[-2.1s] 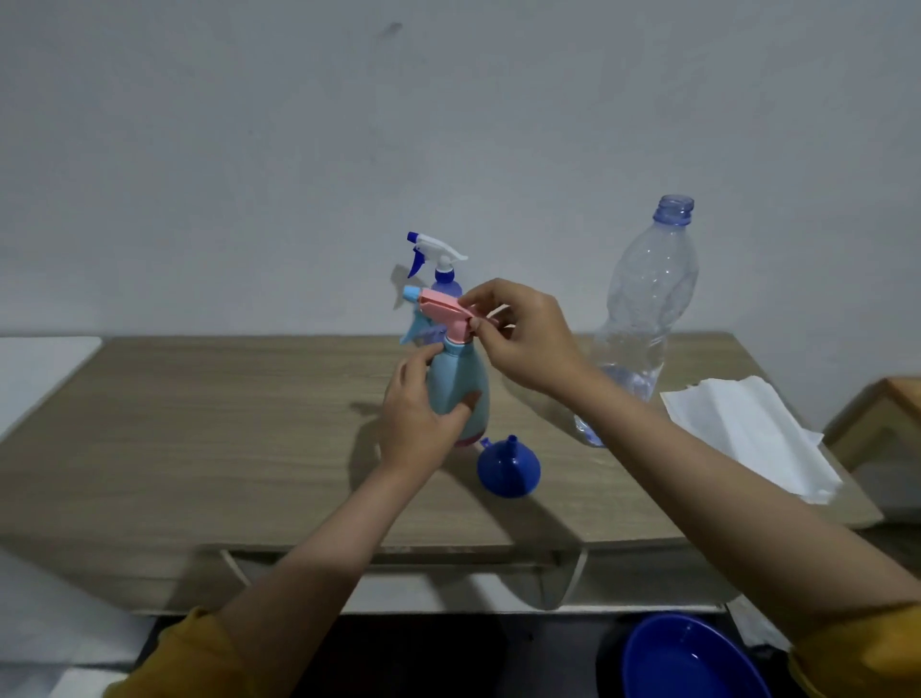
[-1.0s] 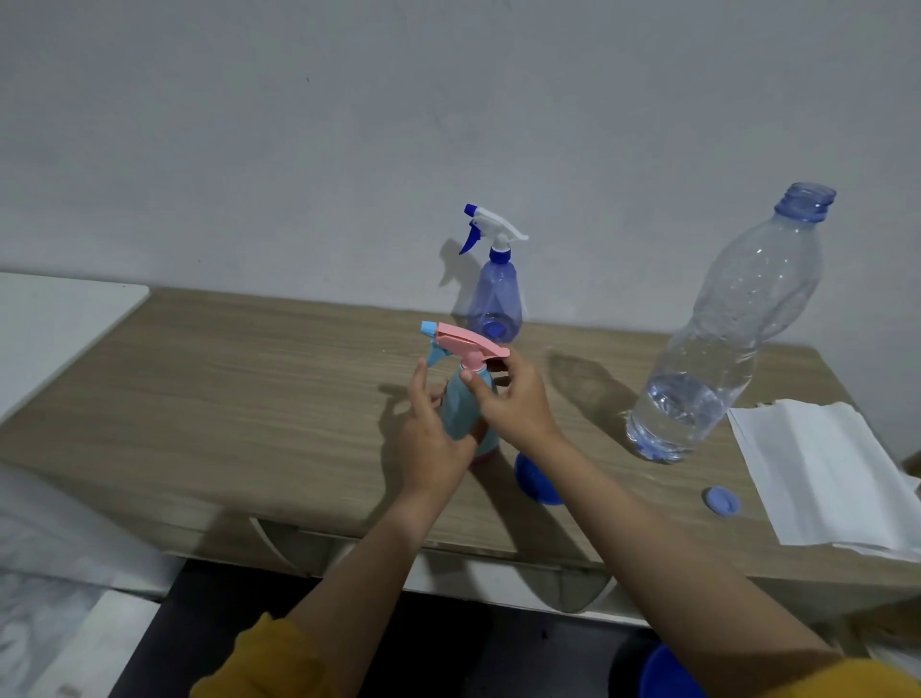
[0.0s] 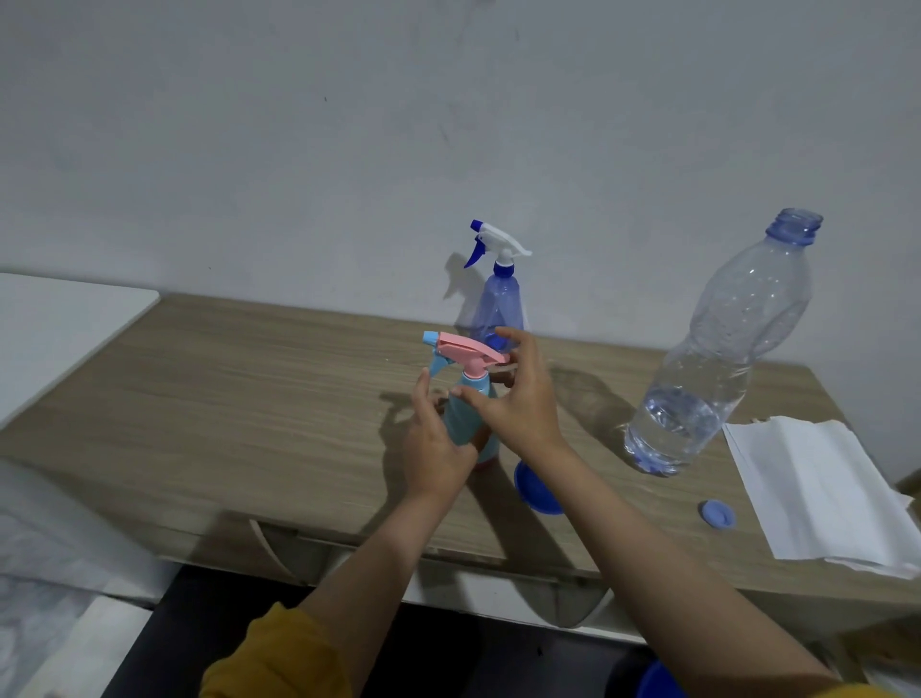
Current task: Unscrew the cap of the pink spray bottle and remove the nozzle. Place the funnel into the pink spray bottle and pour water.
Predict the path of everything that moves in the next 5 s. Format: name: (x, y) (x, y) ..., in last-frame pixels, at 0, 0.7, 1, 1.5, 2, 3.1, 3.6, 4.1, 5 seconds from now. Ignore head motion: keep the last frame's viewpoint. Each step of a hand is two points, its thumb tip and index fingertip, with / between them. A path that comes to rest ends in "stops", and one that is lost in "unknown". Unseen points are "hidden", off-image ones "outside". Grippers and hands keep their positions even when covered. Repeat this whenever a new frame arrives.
pink and blue spray nozzle: (468, 353) (464, 351) (478, 307) (559, 254) (552, 409) (557, 423) stops
blue funnel: (537, 489) (537, 489) (537, 489) (537, 489) (537, 489) (522, 353) (483, 341) (477, 354) (474, 354)
left hand: (474, 436)/(423, 373) (475, 437)/(420, 371) (489, 429)/(412, 369) (489, 427)/(446, 384) (492, 426)/(451, 390) (492, 427)/(453, 393) stops
right hand: (457, 387)/(492, 335) (462, 370)/(480, 339) (475, 328)/(493, 306) (570, 272)/(573, 242) (563, 412)/(566, 413) (520, 377)/(541, 334) (474, 371)/(507, 334) (490, 394)/(514, 334) (673, 384)/(741, 364)

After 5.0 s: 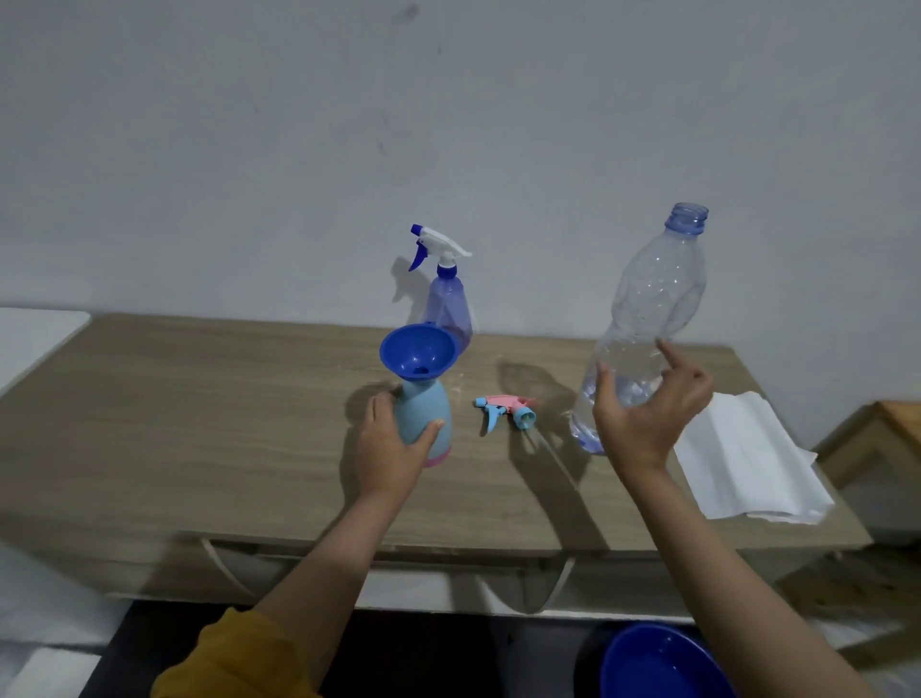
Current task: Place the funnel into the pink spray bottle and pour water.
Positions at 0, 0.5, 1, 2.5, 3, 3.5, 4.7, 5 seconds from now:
large clear plastic water bottle: (642, 325) (636, 324) (593, 314) (630, 418) (635, 421) (595, 380) (622, 325) (622, 325)
left hand: (440, 422)/(400, 397) (444, 422)/(402, 394) (451, 417)/(382, 375) (444, 376)/(405, 335) (443, 376)/(404, 333) (443, 377)/(404, 336) (445, 381)/(364, 326) (447, 406)/(397, 360)
right hand: (603, 367)/(657, 343) (594, 326)/(693, 268) (559, 330)/(619, 209) (544, 410)/(466, 316) (550, 415)/(471, 325) (535, 369)/(503, 237) (498, 305)/(519, 254) (395, 373)/(392, 295)

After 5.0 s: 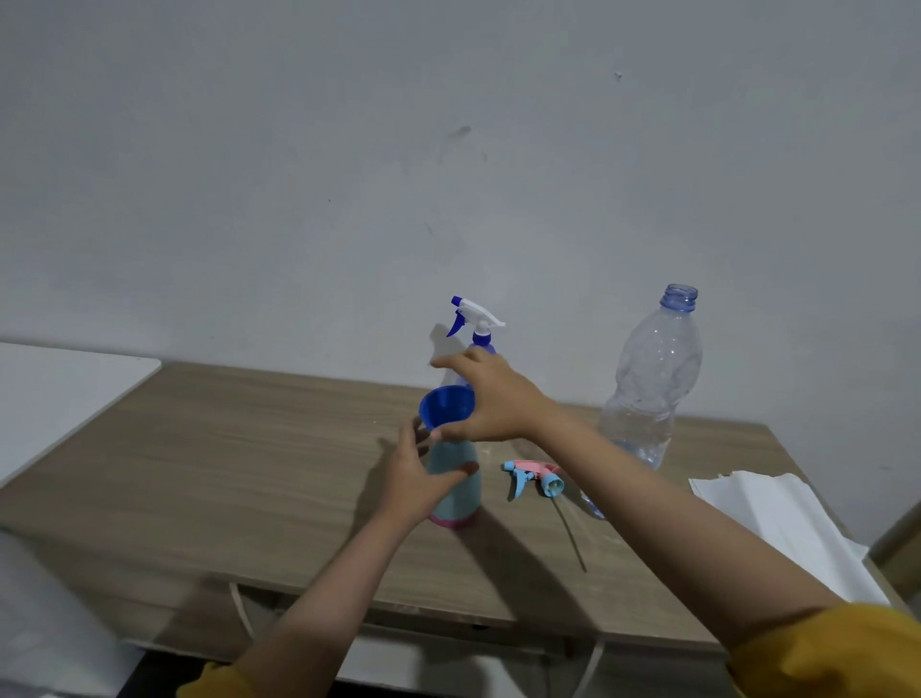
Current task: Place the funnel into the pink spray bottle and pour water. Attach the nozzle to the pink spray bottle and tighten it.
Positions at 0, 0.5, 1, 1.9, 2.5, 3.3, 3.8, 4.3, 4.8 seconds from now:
light blue spray bottle with pink base: (453, 482) (452, 475) (445, 474) (445, 473) (445, 474) stops
pink and blue spray nozzle: (532, 472) (532, 472) (532, 472) (530, 472) (535, 371) (466, 355) (444, 413) (461, 411) (462, 412)
blue funnel: (448, 409) (493, 380) (515, 529) (500, 541) stops
left hand: (477, 466)/(433, 419) (467, 474)/(439, 445) (461, 476)/(436, 445) (459, 476)/(433, 445) (458, 478)/(434, 447) (458, 475)/(431, 444) (446, 482)/(434, 445) (456, 472)/(429, 440) (455, 474)/(431, 448)
right hand: (432, 431)/(433, 359) (471, 411)/(464, 343) (488, 538)/(530, 513) (537, 479)/(543, 475) (532, 394)/(543, 363) (445, 377)/(475, 350) (424, 436)/(459, 409) (441, 446)/(460, 420) (439, 441)/(449, 426)

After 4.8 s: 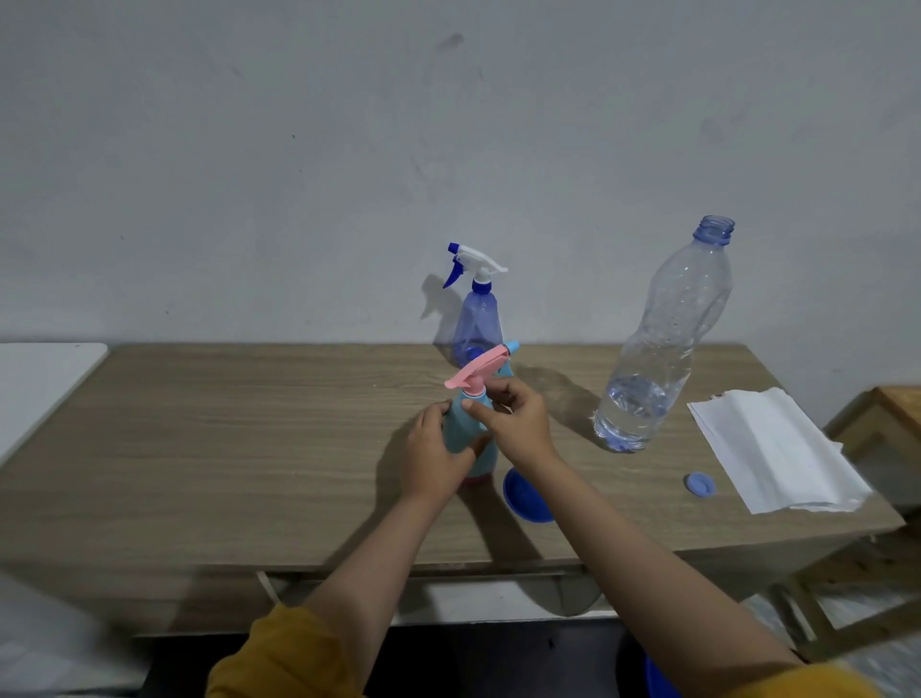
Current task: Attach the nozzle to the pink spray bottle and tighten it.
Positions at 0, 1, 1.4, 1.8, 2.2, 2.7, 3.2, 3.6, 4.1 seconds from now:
light blue spray bottle with pink base: (469, 438) (460, 436) (452, 440) (452, 444) (463, 575) (388, 635) (448, 623) (461, 572) (427, 416)
pink and blue spray nozzle: (482, 368) (481, 370) (480, 369) (474, 359) (403, 447) (314, 514) (384, 499) (421, 446) (428, 305)
left hand: (488, 434)/(457, 410) (466, 433)/(449, 407) (464, 459)/(447, 413) (374, 476)/(343, 439) (300, 512)/(254, 476) (263, 552)/(217, 517) (265, 552)/(223, 504) (335, 518)/(296, 468) (436, 439)/(395, 380)
right hand: (465, 402)/(473, 386) (457, 397)/(470, 390) (446, 385)/(510, 361) (454, 376)/(461, 357) (397, 476)/(400, 483) (304, 535)/(318, 550) (376, 515)/(387, 535) (400, 452)/(405, 451) (404, 288)/(428, 279)

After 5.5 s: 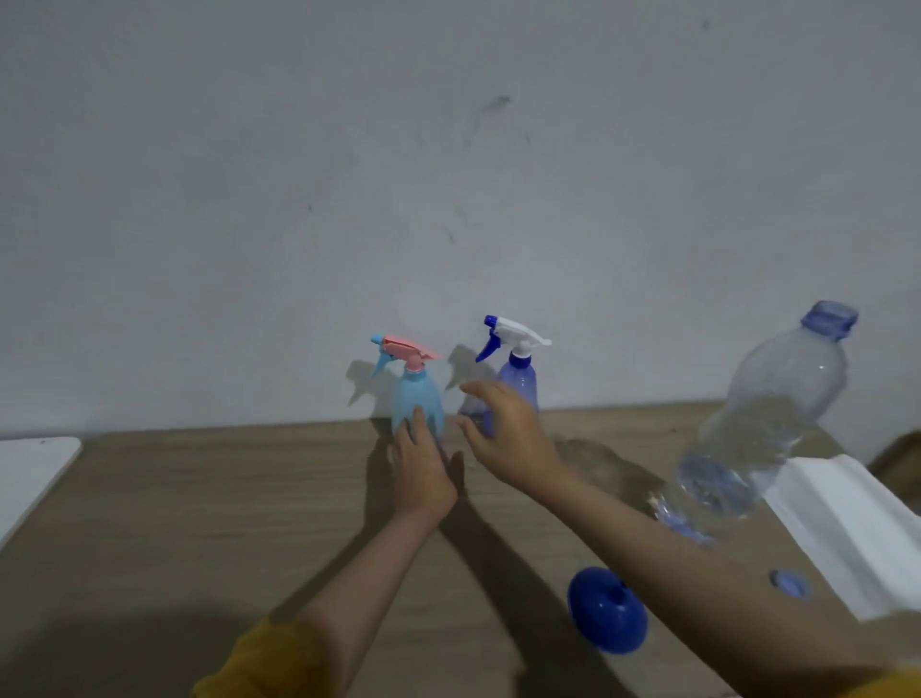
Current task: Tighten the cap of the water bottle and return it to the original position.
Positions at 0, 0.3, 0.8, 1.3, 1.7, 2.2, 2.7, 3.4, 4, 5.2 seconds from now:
blue funnel: (607, 609) (607, 609) (607, 609) (607, 609) (607, 609) hidden hidden hidden hidden (619, 589)
large clear plastic water bottle: (753, 425) (753, 425) (729, 418) (735, 427) (733, 426) (740, 427) (748, 430) (754, 432) (769, 435) (724, 405)
blue bottle cap: (789, 583) (789, 583) (789, 570) outside (872, 318) (873, 319) (842, 315) (842, 317) (851, 318) (800, 305)
left hand: (457, 454)/(416, 409) (598, 532)/(561, 473) (829, 466)/(730, 389) (823, 422)/(764, 356) (811, 420)/(750, 351) (808, 420)/(750, 351) (806, 421)/(748, 352) (800, 420)/(742, 353) (798, 418)/(738, 353) (657, 621)/(601, 565)
right hand: (463, 419)/(462, 390) (679, 575)/(678, 566) (771, 562)/(747, 534) (894, 300)/(902, 292) (832, 315)/(840, 302) (822, 323)/(844, 312) (816, 307)/(787, 294) (805, 308)/(789, 302) (801, 312)/(801, 309) (690, 503)/(728, 459)

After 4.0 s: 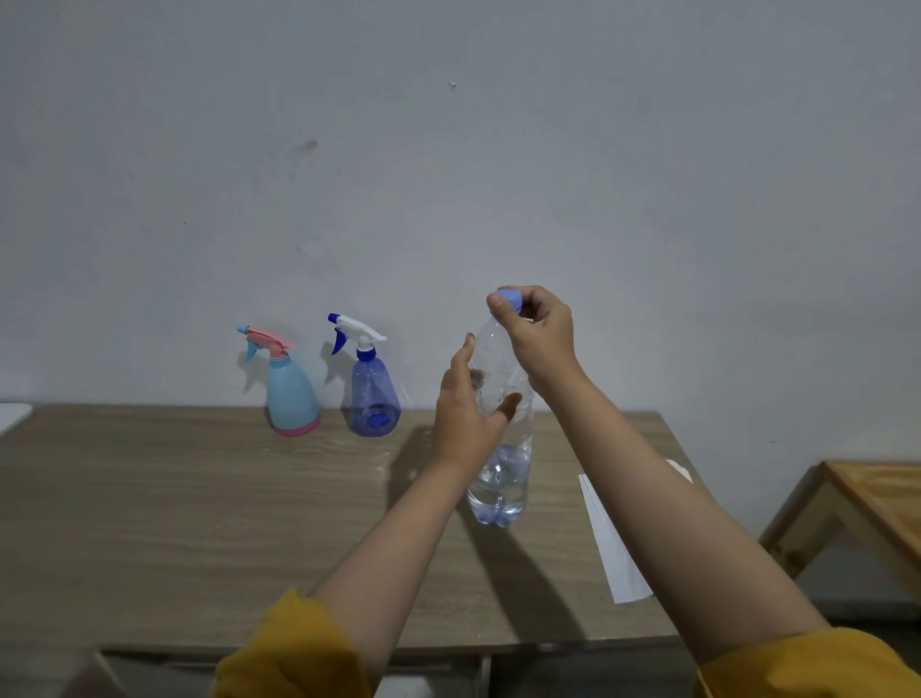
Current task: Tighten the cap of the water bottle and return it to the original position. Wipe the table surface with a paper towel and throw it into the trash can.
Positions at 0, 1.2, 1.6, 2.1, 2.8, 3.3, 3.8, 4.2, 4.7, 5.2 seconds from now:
blue funnel: hidden (399, 550) (435, 440) (450, 420) stops
large clear plastic water bottle: (502, 409) (505, 392) (518, 340) (507, 328) (500, 336) stops
blue bottle cap: (508, 301) (510, 298) (528, 248) (511, 250) stops
white paper towel sheet: (616, 544) (616, 544) (616, 544) (616, 544) (616, 544) (661, 521) (675, 514) (706, 484) (689, 426) (378, 465)
left hand: (518, 394)/(468, 337) (413, 575)/(385, 527) (448, 459)/(428, 428) (449, 433)/(440, 406) (498, 475)/(498, 454) (584, 503)/(596, 503) (601, 480)/(605, 487) (660, 406)/(664, 410) (634, 377)/(644, 380) (331, 437)/(339, 432)
right hand: (490, 299)/(496, 298) (469, 477)/(517, 443) (477, 411)/(531, 379) (473, 393)/(524, 368) (544, 504)/(547, 500) (617, 571)/(609, 581) (651, 556)/(645, 560) (754, 472)/(744, 479) (720, 433)/(711, 438) (334, 511)/(326, 513)

